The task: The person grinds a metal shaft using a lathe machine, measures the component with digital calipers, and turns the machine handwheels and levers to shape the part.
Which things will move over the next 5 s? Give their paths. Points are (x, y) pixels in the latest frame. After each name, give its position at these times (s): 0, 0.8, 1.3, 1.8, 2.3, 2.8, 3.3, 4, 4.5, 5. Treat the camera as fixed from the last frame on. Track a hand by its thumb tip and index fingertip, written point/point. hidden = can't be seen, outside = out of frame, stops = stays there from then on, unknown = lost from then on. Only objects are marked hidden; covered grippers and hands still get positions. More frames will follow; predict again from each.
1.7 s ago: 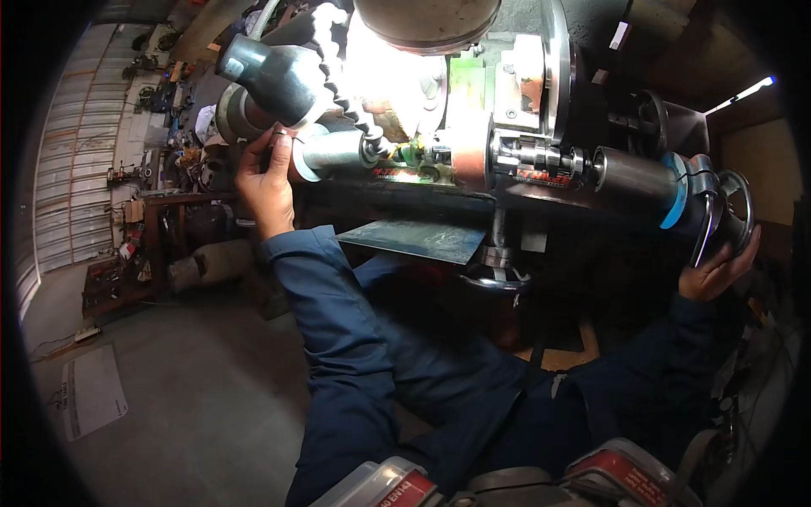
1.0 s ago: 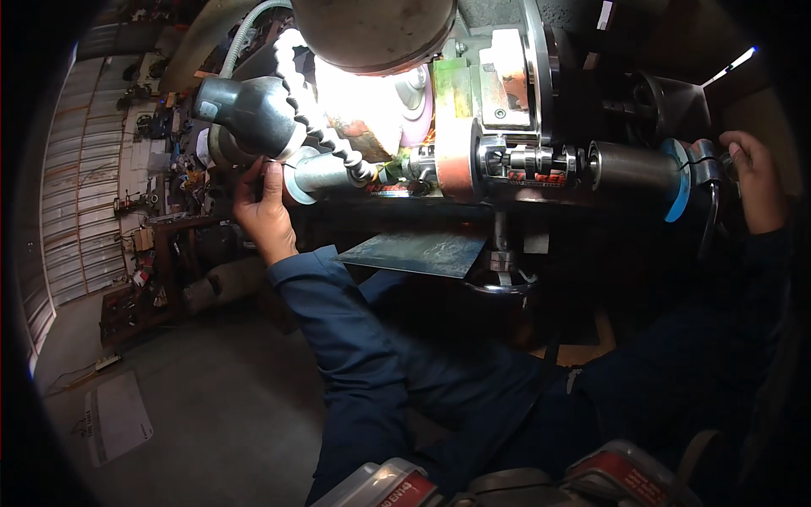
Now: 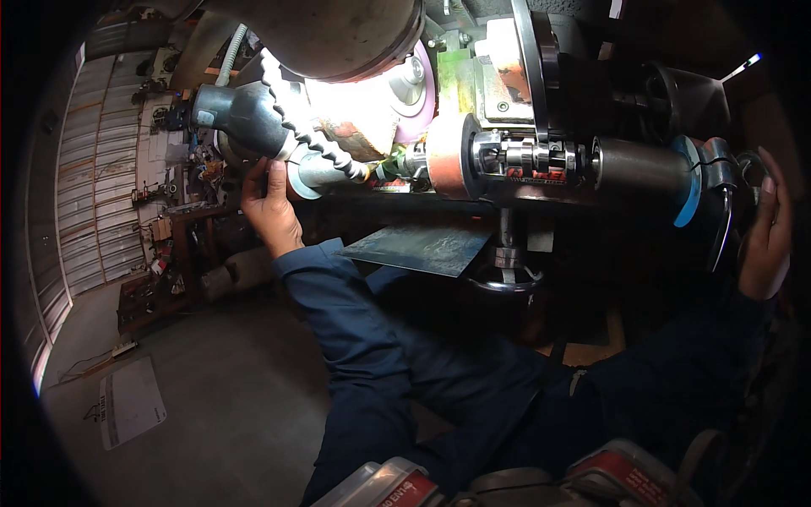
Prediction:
chrome spoked spindle handwheel: (754, 203) (757, 203) (755, 202) (758, 204) (759, 200) (760, 205) (754, 200) (768, 209) (781, 201) (778, 198)
steel camshaft: (507, 157) (511, 157) (512, 153) (510, 155) (512, 158) (512, 156) (508, 159) (527, 148) (569, 136) (582, 138)
left hand: (278, 163)/(268, 156) (278, 162)/(269, 156) (278, 161)/(268, 155) (279, 161)/(270, 155) (281, 163)/(273, 156) (283, 160)/(274, 153) (279, 164)/(270, 157) (286, 155)/(277, 149) (290, 150)/(286, 144) (293, 148)/(288, 143)
right hand: (768, 178)/(762, 151) (770, 180)/(763, 154) (769, 235)/(780, 204) (772, 199)/(771, 164) (764, 161)/(758, 144) (774, 185)/(767, 156) (763, 162)/(754, 144) (741, 150)/(744, 165) (748, 144)/(754, 160) (760, 131)/(755, 141)

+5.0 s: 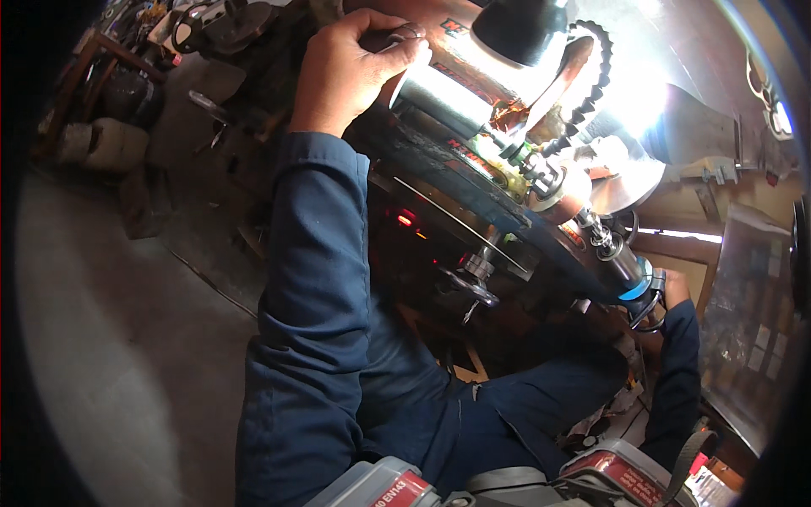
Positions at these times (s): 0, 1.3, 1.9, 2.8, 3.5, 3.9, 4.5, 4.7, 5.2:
chrome spoked spindle handwheel: (651, 308) (664, 297) (651, 301) (687, 294) (675, 296) (678, 295) (671, 298) (661, 299) (651, 302)
steel camshaft: (587, 222) (592, 213) (567, 206) (609, 214) (604, 218) (614, 220) (604, 215) (595, 212) (573, 207)
left hand: (414, 44)/(398, 32) (402, 32)/(391, 20) (403, 32)/(390, 22) (380, 35)/(367, 20) (369, 30)/(349, 21) (379, 29)/(360, 22) (367, 25)/(350, 17) (375, 30)/(360, 18) (404, 33)/(387, 24)
right hand: (658, 270)/(650, 274) (663, 311)/(675, 300) (626, 314)/(626, 301) (659, 287)/(665, 285) (647, 317)/(656, 306) (653, 319)/(665, 305) (662, 299)/(665, 285) (661, 289)/(660, 278) (651, 264)/(644, 273)

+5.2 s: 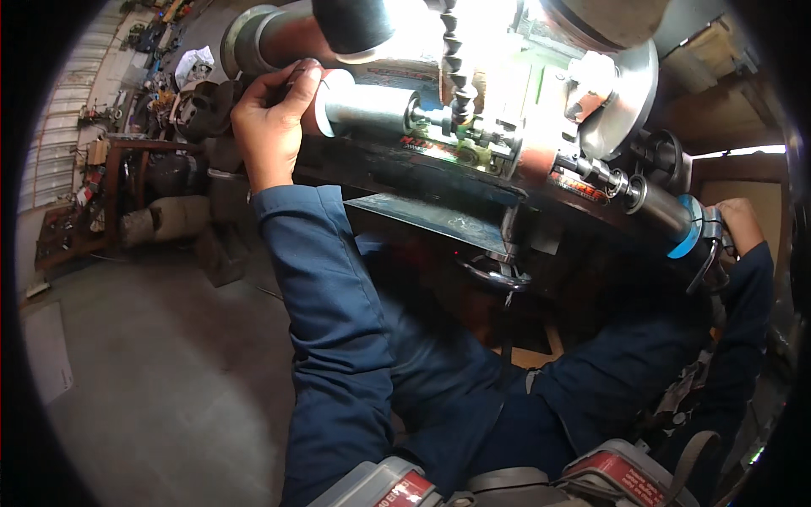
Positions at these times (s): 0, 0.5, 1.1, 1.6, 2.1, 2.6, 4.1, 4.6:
chrome spoked spindle handwheel: (720, 256) (722, 261) (729, 291) stops
green digital caliper: hidden hidden hidden hidden hidden (689, 457) (720, 402) (700, 417)
steel camshaft: (568, 162) (584, 167) (580, 202) stops
left hand: (313, 71)/(302, 70) (322, 69)/(309, 68) (287, 93)/(302, 67) (279, 68)/(281, 67) (268, 66)/(276, 62) (278, 69)/(289, 65) (288, 123)/(286, 109) (270, 145)/(254, 136)
right hand: (719, 203)/(714, 215) (714, 211)/(718, 221) (727, 262)/(731, 261) (641, 386)/(642, 387) (627, 440)/(629, 443) (681, 460)/(678, 470) (700, 433)/(721, 438) (689, 444)/(719, 447)

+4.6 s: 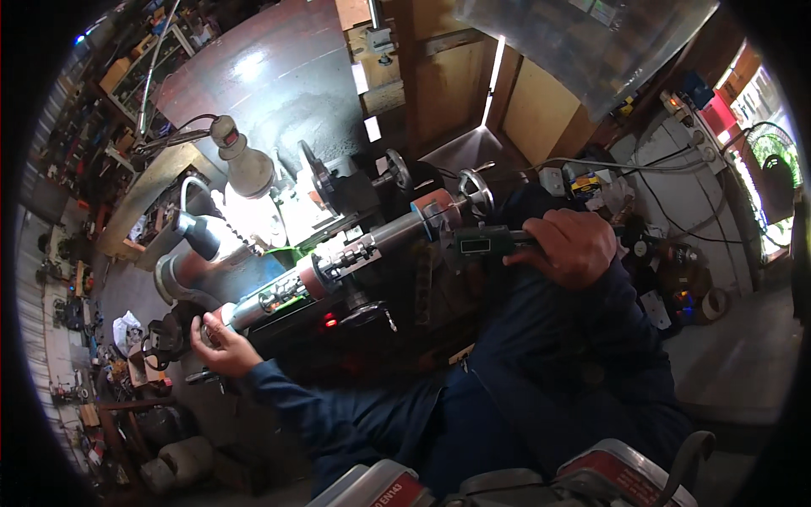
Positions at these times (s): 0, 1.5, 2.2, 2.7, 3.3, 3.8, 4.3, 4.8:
chrome spoked spindle handwheel: (475, 193) (475, 193) (475, 193) (475, 193) (475, 193) (489, 169) (496, 169) (462, 184)
green digital caliper: (482, 242) (501, 267) (493, 270) (488, 229) (526, 146) (525, 146) (520, 121) (496, 123)
steel camshaft: (336, 261) (336, 261) (336, 261) (336, 261) (336, 261) (375, 223) (383, 225) (314, 264)
left hand: (215, 310)/(206, 312) (483, 285)/(484, 264) (476, 288)/(473, 267) (195, 293)/(197, 290) (216, 302)/(213, 302) (215, 283)/(213, 284) (216, 285)/(213, 286) (214, 287)/(209, 289)
right hand: (518, 256)/(538, 227) (531, 262)/(528, 242) (519, 271)/(513, 248) (510, 253)/(509, 222) (520, 191)/(531, 165) (501, 167)/(525, 171) (503, 149)/(525, 153) (494, 167)/(509, 163)

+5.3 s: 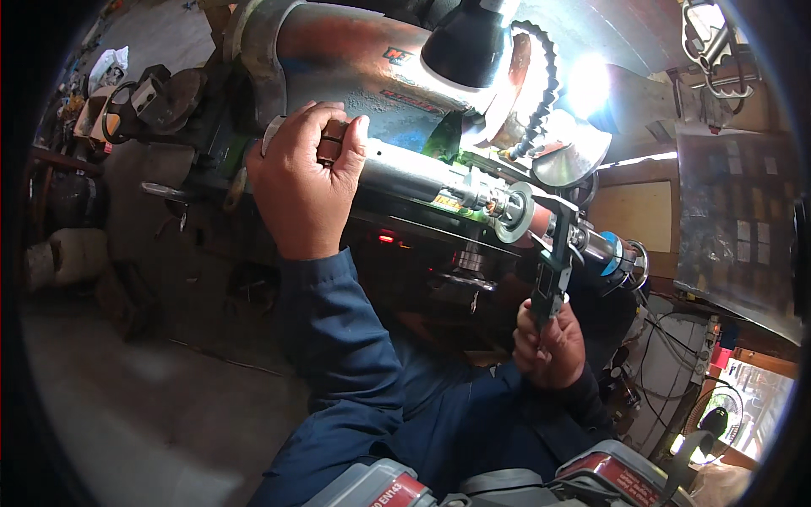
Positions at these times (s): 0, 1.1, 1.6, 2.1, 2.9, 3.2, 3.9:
green digital caliper: (551, 273) (499, 247) (497, 246) (495, 247) (504, 242) stops
left hand: (364, 122)/(339, 111) (364, 137)/(336, 120) stops
right hand: (555, 319)/(530, 297) (507, 285)/(471, 288) (511, 282)/(464, 294) (506, 282)/(461, 310) (521, 277)/(477, 312) stops

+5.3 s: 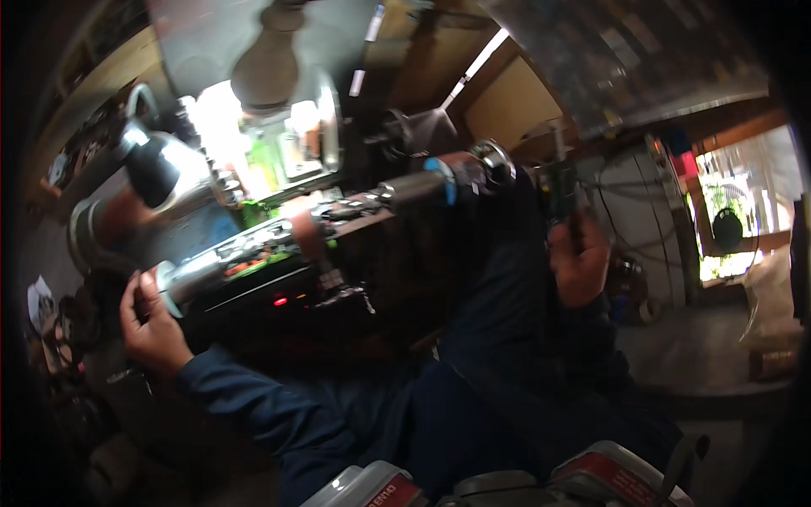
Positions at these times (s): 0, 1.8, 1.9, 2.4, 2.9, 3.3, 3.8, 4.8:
left hand: (144, 278)/(136, 277) (123, 265)/(124, 270) (131, 249)/(132, 256) (134, 251)/(138, 257) (134, 254)/(137, 260) (135, 252)/(137, 254) (138, 252)/(141, 263) (147, 238)/(140, 239)
right hand: (561, 226)/(558, 216) (572, 235)/(575, 233) (527, 224)/(525, 220) (355, 281)/(331, 288) (335, 304)/(324, 294) (341, 311)/(324, 291) (336, 313)/(324, 295) (496, 153)/(490, 134)

